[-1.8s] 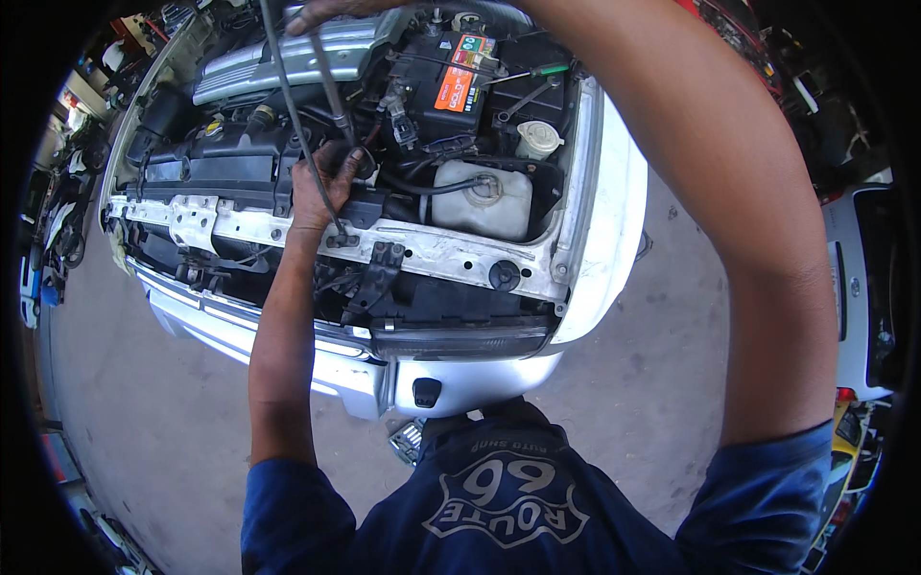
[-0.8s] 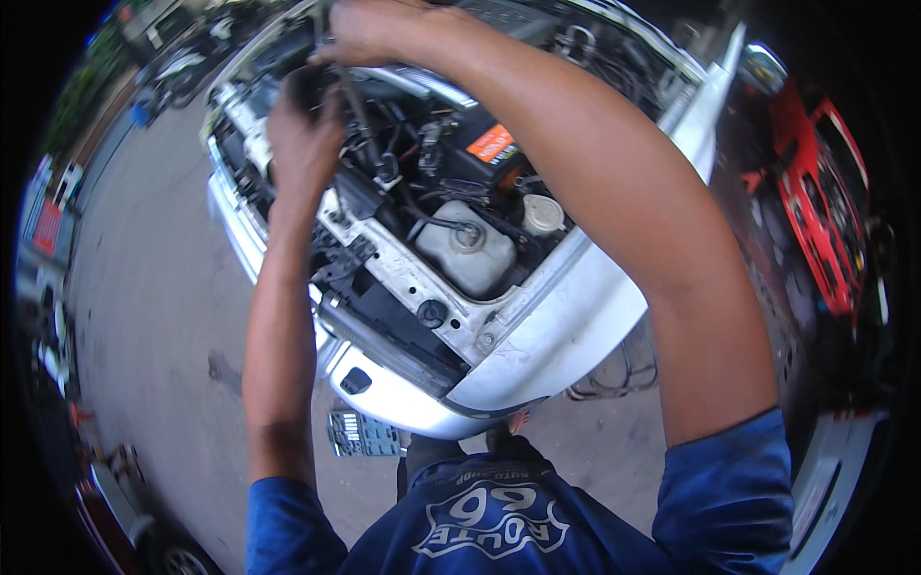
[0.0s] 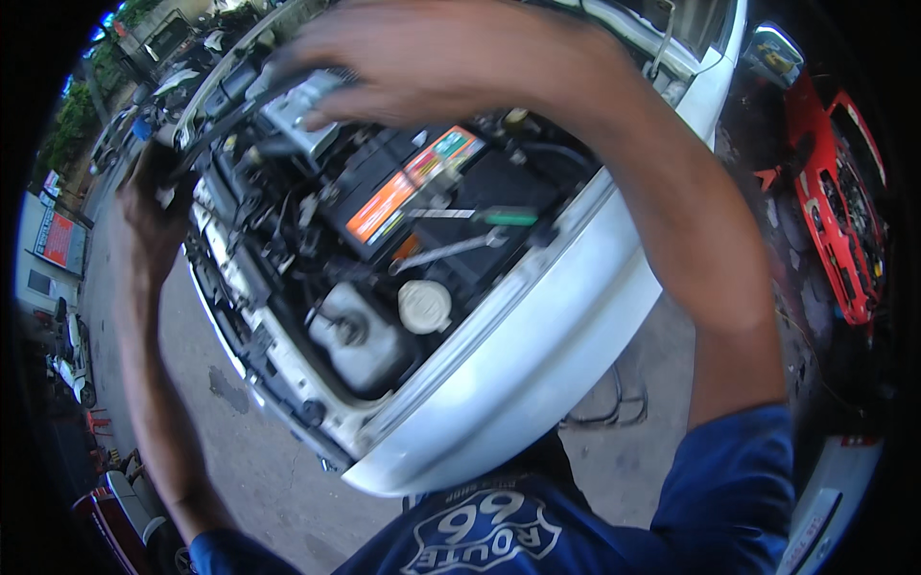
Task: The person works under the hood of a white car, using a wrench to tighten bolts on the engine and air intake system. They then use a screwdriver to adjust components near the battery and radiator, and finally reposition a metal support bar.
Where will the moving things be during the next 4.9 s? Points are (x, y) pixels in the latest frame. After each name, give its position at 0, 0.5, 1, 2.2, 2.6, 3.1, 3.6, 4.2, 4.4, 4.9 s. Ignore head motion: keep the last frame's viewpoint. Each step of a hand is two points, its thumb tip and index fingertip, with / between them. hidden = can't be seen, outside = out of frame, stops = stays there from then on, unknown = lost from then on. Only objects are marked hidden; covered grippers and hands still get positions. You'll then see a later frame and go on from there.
chrome ratchet wrench with long extension bar: (216, 132) (158, 240) (121, 261) (161, 225) (158, 210) (125, 233) (124, 200) (163, 220) (160, 245) (135, 250)
left hand: (185, 172)/(172, 154) (142, 201)/(126, 219) (117, 266)/(119, 244) (151, 227)/(149, 199) (154, 203)/(152, 191) (128, 197)/(116, 196) (140, 191)/(110, 175) (168, 167)/(146, 177) (156, 185)/(129, 202) (129, 194)/(118, 204)
right hand: (332, 108)/(317, 63) (614, 90)/(610, 78) (614, 93)/(610, 82) (616, 86)/(616, 73) (615, 86)/(615, 75) (618, 71)/(617, 74) (650, 56)/(638, 65) (649, 60)/(637, 58) (650, 59)/(640, 58) (658, 56)/(646, 56)

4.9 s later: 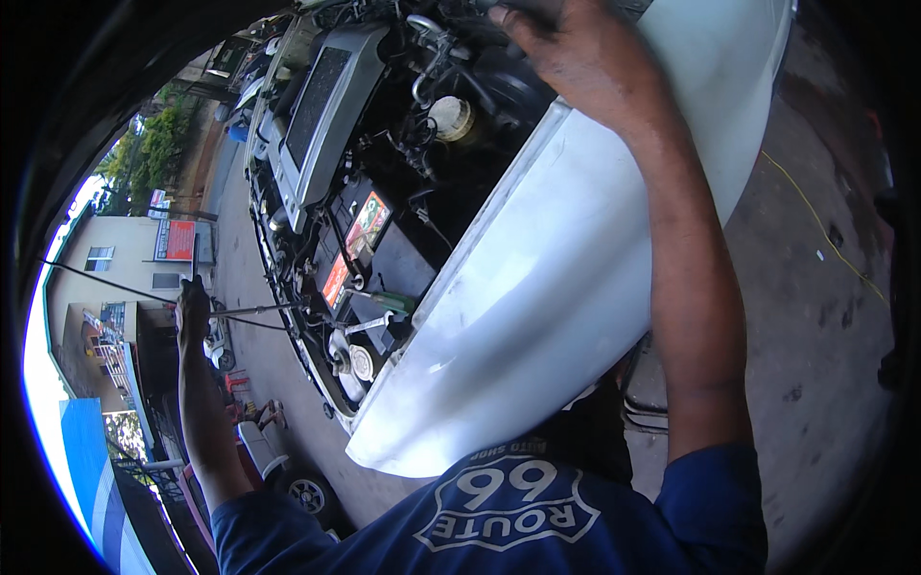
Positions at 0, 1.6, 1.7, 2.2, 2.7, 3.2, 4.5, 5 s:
chrome ratchet wrench with long extension bar: (216, 312) (218, 277) (215, 281) (220, 263) (209, 285) (209, 313) (204, 293) (207, 310)
left hand: (199, 283)/(195, 288) (191, 283)/(210, 265) (190, 285)/(208, 264) (206, 285)/(233, 260) (208, 300)/(230, 276) (212, 316)/(231, 291) (215, 292)/(222, 273) (228, 276)/(222, 268)
right hand: (501, 11)/(504, 15) (227, 280)/(225, 257) (232, 296)/(229, 274) (223, 238)/(218, 226) (211, 265)/(204, 251) (233, 357)/(229, 346) (219, 310)/(221, 296) (209, 371)/(210, 359)

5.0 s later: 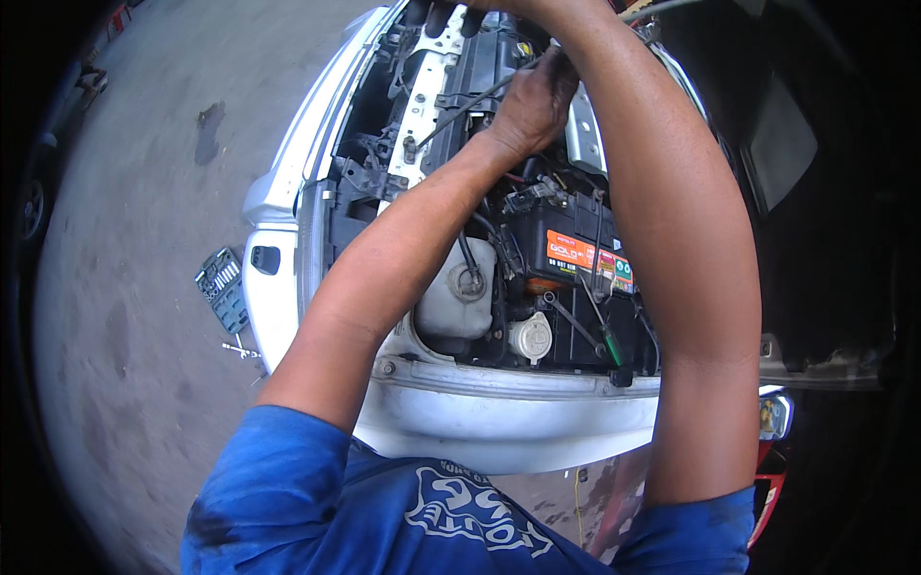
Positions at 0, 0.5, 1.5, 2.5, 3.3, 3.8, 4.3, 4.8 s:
chrome ratchet wrench with long extension bar: (554, 40) (612, 57) (628, 78) (589, 87) (580, 95) (573, 96) (578, 106) (583, 103)
left hand: (574, 81)/(573, 61) (593, 82)/(594, 63) (597, 78)/(589, 99) (543, 134)/(529, 132) (498, 171)/(495, 160) (490, 171)/(492, 164) (477, 167)/(494, 158) (500, 171)/(493, 160)
right hand: outside (676, 130)/(667, 122) (660, 144)/(677, 136) (612, 64)/(624, 46) (626, 59)/(639, 56) (590, 68)/(594, 26) (617, 77)/(618, 35) (619, 61)/(649, 79)

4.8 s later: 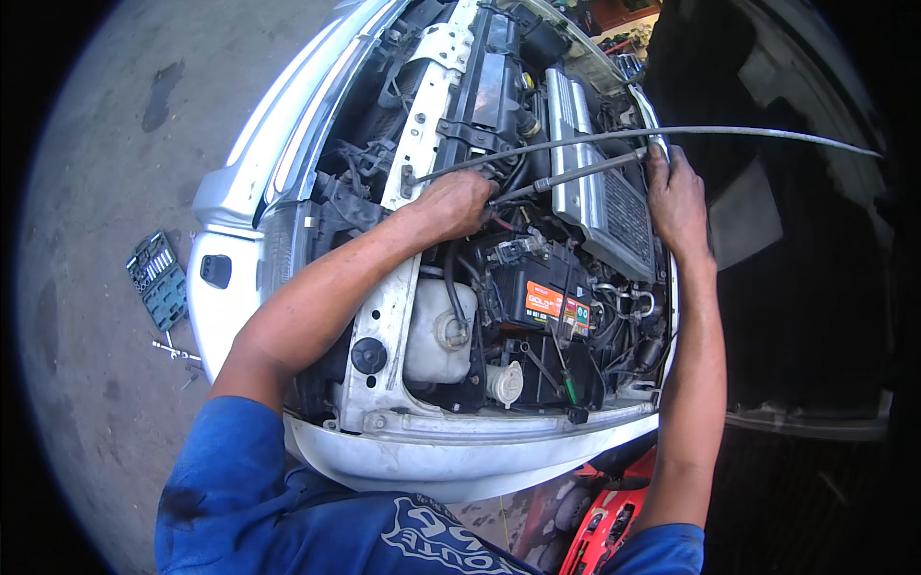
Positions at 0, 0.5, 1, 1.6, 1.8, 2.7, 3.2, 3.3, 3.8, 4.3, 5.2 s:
chrome ratchet wrench with long extension bar: (593, 168) (598, 164) (603, 177) (604, 186) (602, 181) (596, 170) (596, 174) (598, 177) (595, 167) (600, 188) (617, 133)
left hand: (489, 213)/(483, 200) (488, 210)/(482, 200) (487, 212)/(482, 200) (488, 210)/(486, 197) (486, 210)/(483, 196) (470, 210)/(484, 191) (462, 205)/(486, 191) (460, 204)/(484, 193) (464, 204)/(485, 192) (469, 204)/(485, 195) (599, 164)/(585, 148)
right hand: (646, 145)/(659, 160) (645, 156)/(657, 129) (640, 166)/(652, 137) (641, 163)/(644, 145) (640, 184)/(643, 178) (641, 171)/(643, 173) (652, 153)/(650, 135) (648, 161)/(645, 146) (643, 165)/(645, 162) (649, 161)/(647, 138) (640, 171)/(642, 174)

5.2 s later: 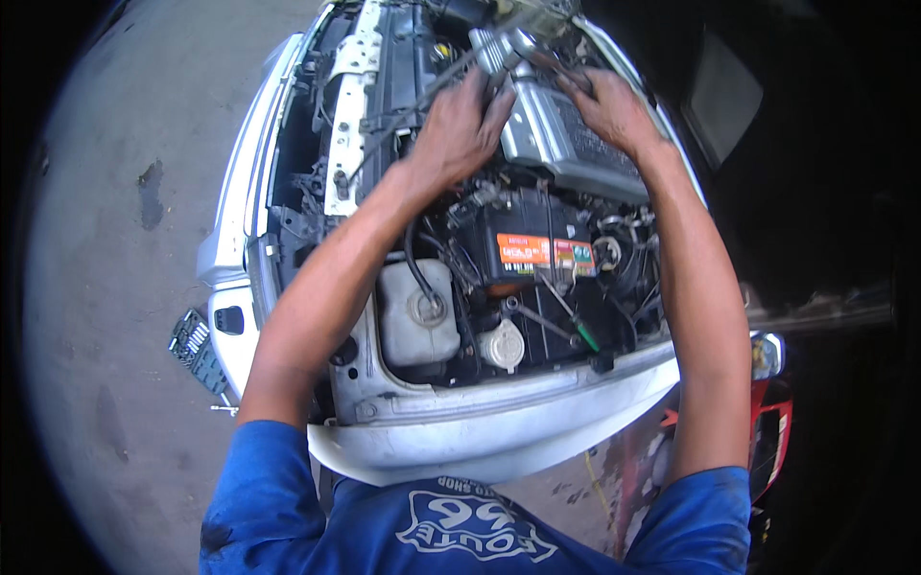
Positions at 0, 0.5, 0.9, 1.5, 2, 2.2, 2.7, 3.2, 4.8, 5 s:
chrome ratchet wrench with long extension bar: (515, 55) (503, 51) (696, 76) (665, 158) (640, 137) (636, 137) (631, 134) (631, 134) (629, 128) (632, 125)
left hand: (502, 90)/(487, 83) (492, 57)/(477, 39) (679, 93)/(657, 54) (700, 140)/(692, 141) (679, 113)/(672, 122) (672, 114)/(669, 119) (668, 115)/(661, 118) (669, 112)/(666, 117) (672, 98)/(656, 100) (672, 90)/(658, 106)
right hand: (561, 81)/(572, 84) (564, 129)/(571, 115) (739, 169)/(739, 143) (639, 237)/(641, 212) (598, 261)/(593, 246) (607, 262)/(598, 253) (612, 267)/(603, 257) (616, 273)/(607, 264) (662, 143)/(670, 127) (670, 136)/(677, 127)

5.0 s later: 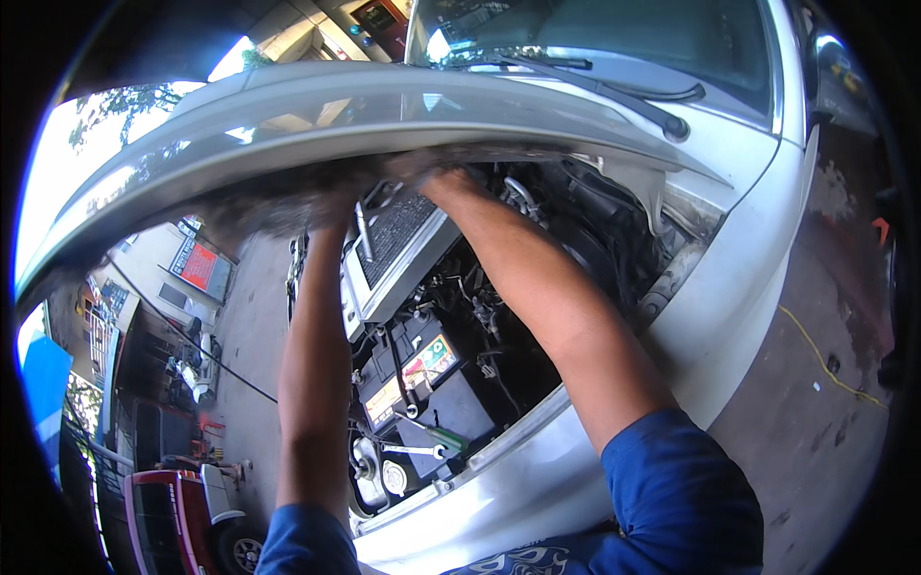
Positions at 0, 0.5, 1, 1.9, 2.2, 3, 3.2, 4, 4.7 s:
chrome ratchet wrench with long extension bar: (360, 213) (358, 186) (350, 206) (355, 208) (355, 205) (343, 180) (338, 174) (340, 185) (348, 161)
left hand: (325, 156)/(357, 161) (341, 148)/(354, 147) (352, 252)/(363, 227) (360, 204)/(354, 174) (354, 194)/(352, 191) (339, 165)/(340, 169) (333, 148)/(337, 152) (336, 148)/(339, 166) (355, 162)/(336, 165)
right hand: (391, 152)/(394, 126) (384, 177)/(378, 168) (379, 175)/(376, 161) (389, 162)/(382, 159) (392, 158)/(391, 151) (398, 152)/(388, 143) (403, 142)/(392, 132) (391, 156)/(387, 150) (387, 162)/(389, 152)

